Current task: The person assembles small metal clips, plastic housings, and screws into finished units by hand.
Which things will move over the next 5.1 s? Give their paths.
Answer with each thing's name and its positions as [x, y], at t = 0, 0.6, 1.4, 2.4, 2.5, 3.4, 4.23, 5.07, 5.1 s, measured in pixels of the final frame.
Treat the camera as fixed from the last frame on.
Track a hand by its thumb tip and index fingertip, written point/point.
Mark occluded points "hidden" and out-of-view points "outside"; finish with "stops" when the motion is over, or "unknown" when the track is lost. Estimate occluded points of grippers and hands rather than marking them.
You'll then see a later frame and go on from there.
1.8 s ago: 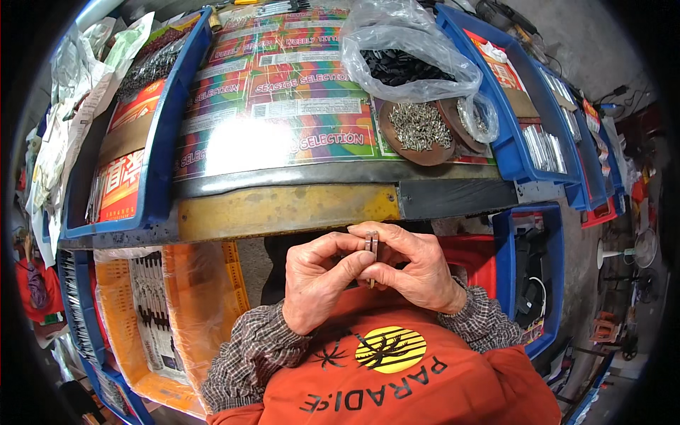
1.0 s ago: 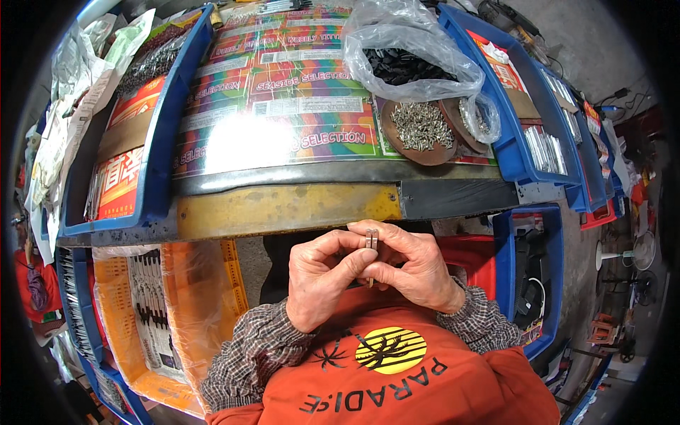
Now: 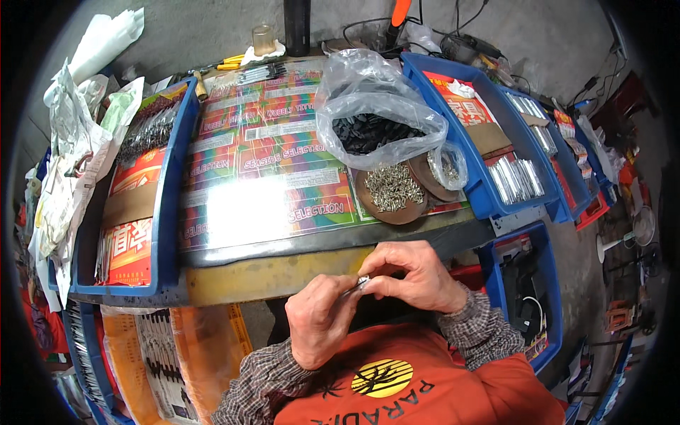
paired metal clip arms: [357, 286] [346, 279] [347, 285] [361, 311] [360, 312] [363, 330] [362, 335] [341, 307] [340, 305]
black plastic housing: hidden hidden [376, 196] [372, 296] [369, 301] [371, 326] [370, 333] [350, 302] [348, 301]
left hand: [355, 291]/[354, 282] [337, 287]/[336, 277] [337, 297]/[337, 286] [353, 317]/[355, 307] [352, 317]/[354, 308] [357, 337]/[359, 326] [358, 341]/[357, 330] [338, 309]/[339, 300] [336, 309]/[336, 299]
right hand: [365, 285]/[363, 275] [379, 140]/[376, 132] [378, 208]/[378, 188] [374, 299]/[366, 288] [373, 302]/[366, 292] [370, 337]/[364, 321] [370, 339]/[367, 327] [400, 238]/[403, 221] [400, 233]/[402, 215]

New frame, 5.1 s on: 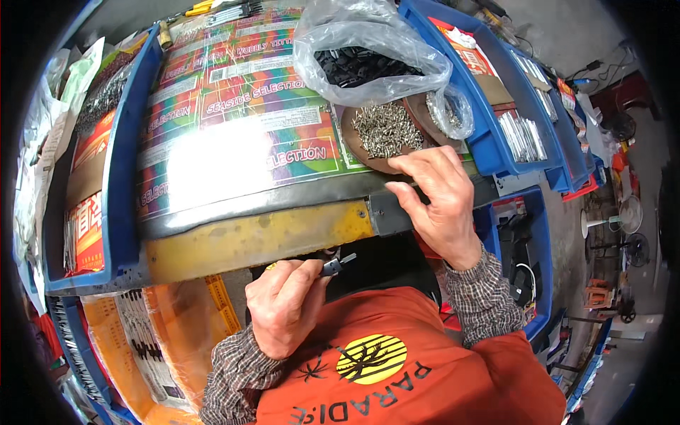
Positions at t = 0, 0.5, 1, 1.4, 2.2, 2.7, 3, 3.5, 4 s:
black plastic housing: [333, 267] [330, 264] [334, 269] [340, 271] [343, 279] [345, 276] [344, 263] [334, 261] [335, 263]
small silver screw: hidden hidden [380, 167] [361, 243] [345, 274] hidden hidden hidden hidden
left hand: [318, 275]/[319, 265] [317, 275]/[316, 263] [319, 280]/[318, 270] [327, 284]/[323, 274] [332, 289]/[334, 275] [331, 285]/[335, 273] [325, 277]/[328, 263] [319, 275]/[320, 260] [321, 274]/[320, 265]
right hand: [394, 185]/[398, 163] [385, 179]/[386, 155] [386, 171]/[389, 161] [363, 243]/[371, 237] [354, 276]/[357, 267] [357, 285]/[356, 270] [397, 186]/[404, 169] [393, 179]/[401, 152] [398, 177]/[402, 172]

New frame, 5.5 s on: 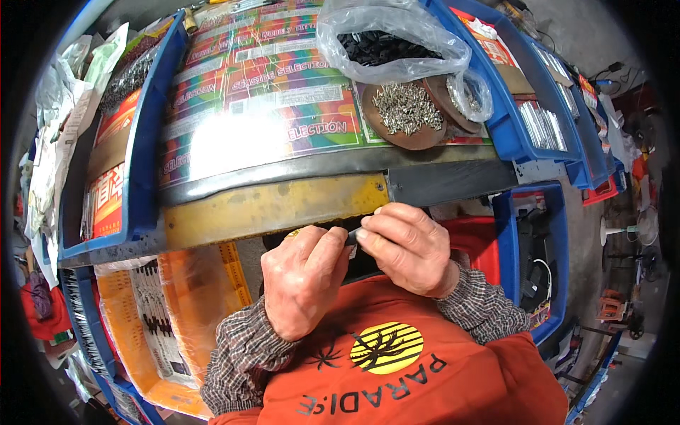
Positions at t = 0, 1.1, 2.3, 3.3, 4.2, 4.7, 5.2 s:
paired metal clip arms: hidden [247, 38] [250, 10] stops
black plastic housing: [352, 237] [256, 34] [263, 8] [271, 2] stops
left hand: [339, 248]/[342, 234] [239, 45]/[243, 36] [240, 13]/[246, 12] [92, 201]/[90, 202] stops
right hand: [374, 247]/[364, 230] [377, 214]/[378, 196] [377, 223]/[376, 207] [383, 193]/[381, 179] [410, 189]/[415, 178] [521, 112]/[521, 109] [505, 117]/[498, 107]

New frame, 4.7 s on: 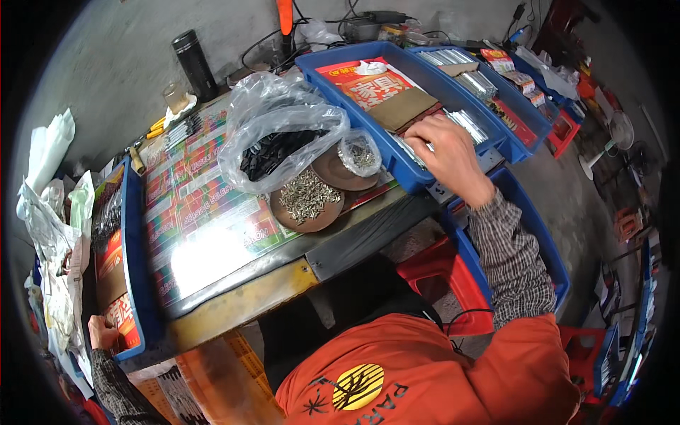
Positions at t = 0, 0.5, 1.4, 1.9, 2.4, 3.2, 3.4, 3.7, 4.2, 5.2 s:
flat metal clip arm: hidden hidden [132, 314] [240, 320] [282, 327] [302, 321] [305, 322] [306, 322] [307, 323] [309, 309]
flat metal clip arm: hidden hidden [420, 136] [372, 209] [314, 320] [312, 322] [312, 323] [312, 324] [313, 324] [312, 310]
left hand: [107, 327]/[105, 329] [107, 326]/[106, 327] [138, 314]/[136, 310] [242, 318]/[238, 311] [288, 326]/[282, 318] [301, 322]/[303, 317] [302, 321]/[306, 316] [303, 322]/[307, 316] [302, 323]/[307, 316] [314, 318]/[308, 306]
right hand: [412, 139]/[412, 136] [416, 143]/[408, 136] [419, 138]/[423, 133] [362, 220]/[356, 209] [312, 326]/[288, 305] [312, 328]/[288, 302] [312, 329]/[288, 303] [313, 329]/[289, 303] [313, 329]/[289, 303] [311, 307]/[305, 304]

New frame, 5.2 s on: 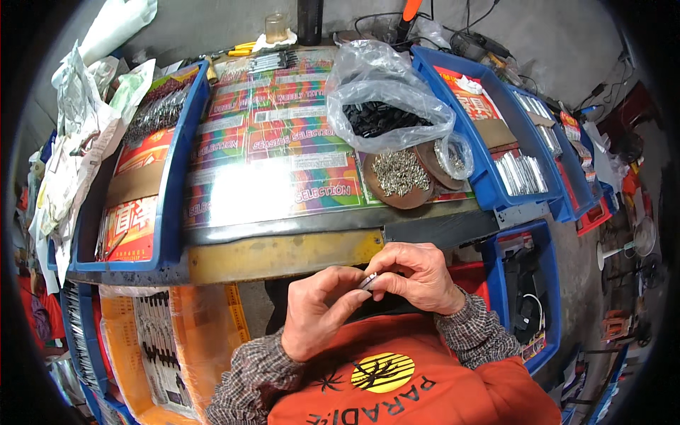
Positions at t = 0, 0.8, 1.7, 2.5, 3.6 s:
flat metal clip arm: [365, 282] [347, 260] [347, 263] [357, 286] [358, 303]
flat metal clip arm: [369, 284] [350, 264] [349, 268] [360, 290] [359, 305]
black plastic housing: hidden hidden [381, 121] [381, 271] [366, 297]
left hand: [364, 292]/[361, 278] [338, 271]/[339, 261] [339, 274]/[338, 264] [351, 296]/[353, 282] [351, 311]/[356, 297]
right hand: [373, 280]/[368, 275] [388, 121]/[386, 115] [388, 128]/[386, 112] [383, 278]/[378, 263] [369, 294]/[363, 289]

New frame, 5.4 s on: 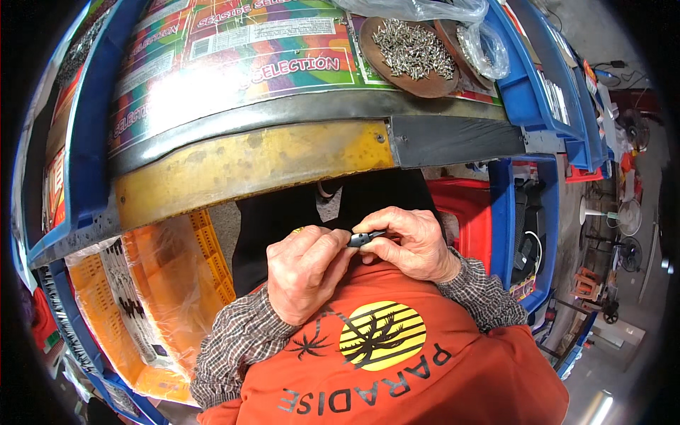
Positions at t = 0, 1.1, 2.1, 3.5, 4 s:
flat metal clip arm: [347, 243] [332, 209] [339, 216] hidden hidden
flat metal clip arm: [348, 245] [333, 212] [340, 219] hidden hidden
black plastic housing: [360, 239] [345, 203] [352, 210] [362, 227] [356, 228]
left hand: [344, 250]/[344, 237] [327, 214]/[327, 200] [334, 221]/[332, 213] [347, 240]/[348, 223] [338, 237]/[344, 223]
right hand: [366, 243]/[358, 230] [413, 111]/[426, 80] [432, 103]/[435, 96] [370, 221]/[376, 211] [374, 241]/[366, 216]

